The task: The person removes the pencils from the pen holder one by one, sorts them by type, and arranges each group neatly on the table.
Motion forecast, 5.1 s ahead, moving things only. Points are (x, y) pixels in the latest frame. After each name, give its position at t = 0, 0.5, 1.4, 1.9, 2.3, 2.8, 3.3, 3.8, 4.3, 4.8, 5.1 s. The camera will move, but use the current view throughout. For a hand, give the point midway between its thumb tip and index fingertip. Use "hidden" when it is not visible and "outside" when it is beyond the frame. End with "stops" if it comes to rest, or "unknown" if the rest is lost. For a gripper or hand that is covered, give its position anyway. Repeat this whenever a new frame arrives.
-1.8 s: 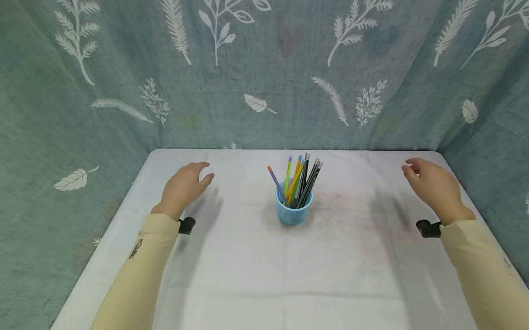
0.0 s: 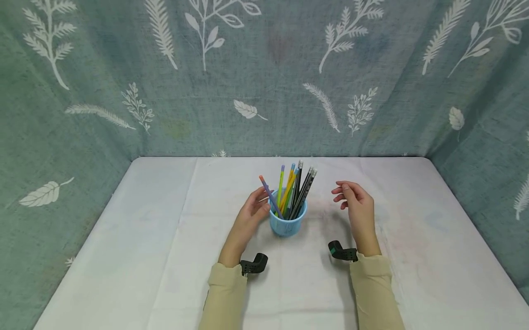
black pencil with silver end: (306, 194) (306, 194) (302, 194) (308, 194) (312, 191) (324, 188) (337, 184) (347, 186) (342, 198) (331, 205) (327, 206)
left hand: (258, 195) (271, 199) (275, 204) stops
right hand: (330, 184) (311, 184) (287, 198) (293, 195) (300, 189) (314, 182) (328, 177) (338, 178) (331, 187) (318, 198) (316, 198)

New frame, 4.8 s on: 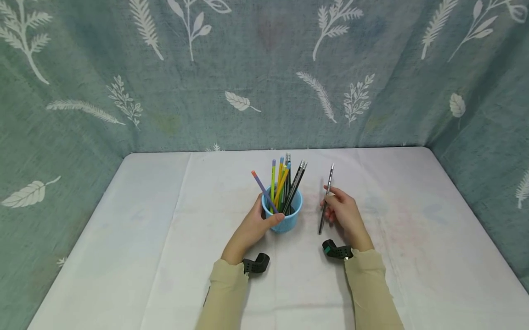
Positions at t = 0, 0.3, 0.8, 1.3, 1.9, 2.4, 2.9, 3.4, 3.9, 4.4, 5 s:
black pencil with silver end: (326, 199) (323, 200) (319, 204) stops
right hand: (314, 192) (312, 193) (308, 196) (306, 200) (308, 199) (307, 190) (302, 185) (287, 188) (279, 194) (277, 198) unknown

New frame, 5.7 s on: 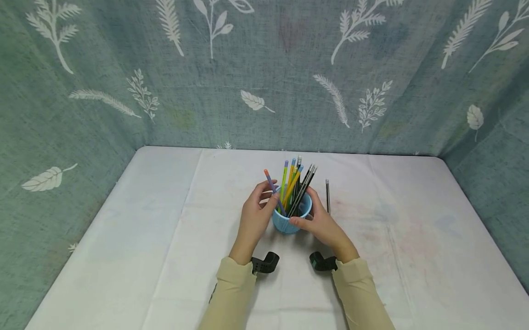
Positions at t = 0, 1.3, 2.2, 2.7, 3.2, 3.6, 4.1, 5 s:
purple pencil with orange end: (275, 192) (260, 187) (247, 186) (256, 195) (257, 199) (258, 202) (259, 208) (260, 214)
left hand: (268, 187) (252, 181) (237, 175) (249, 183) (251, 190) (251, 196) (251, 201) (250, 206)

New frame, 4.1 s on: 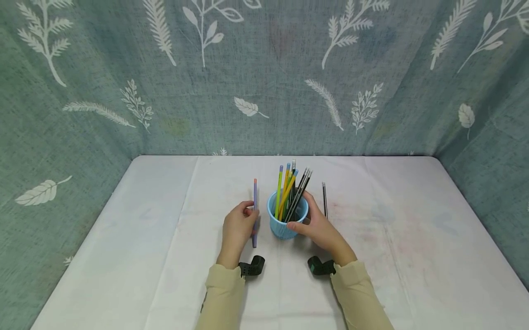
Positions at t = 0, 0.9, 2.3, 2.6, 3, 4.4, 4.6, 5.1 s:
left hand: (247, 206) (246, 211) (246, 197) (252, 195) (262, 197) (275, 207) stops

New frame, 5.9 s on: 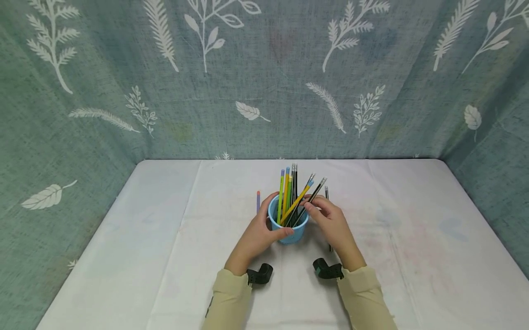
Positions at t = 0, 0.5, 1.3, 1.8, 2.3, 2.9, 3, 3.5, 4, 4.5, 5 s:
black pencil with silver end: (308, 203) (317, 202) (344, 196) (353, 199) (342, 208) (335, 216) stops
right hand: (294, 204) (308, 199) (336, 189) (345, 190) (332, 196) (321, 203) (320, 205) (322, 206) (323, 208) (324, 200) (310, 197)

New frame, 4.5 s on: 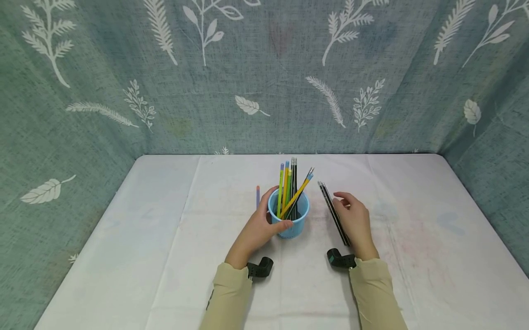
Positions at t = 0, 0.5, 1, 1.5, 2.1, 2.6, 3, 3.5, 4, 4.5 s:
right hand: (323, 195) (309, 192) (292, 191) (285, 199) (283, 202) (285, 204) stops

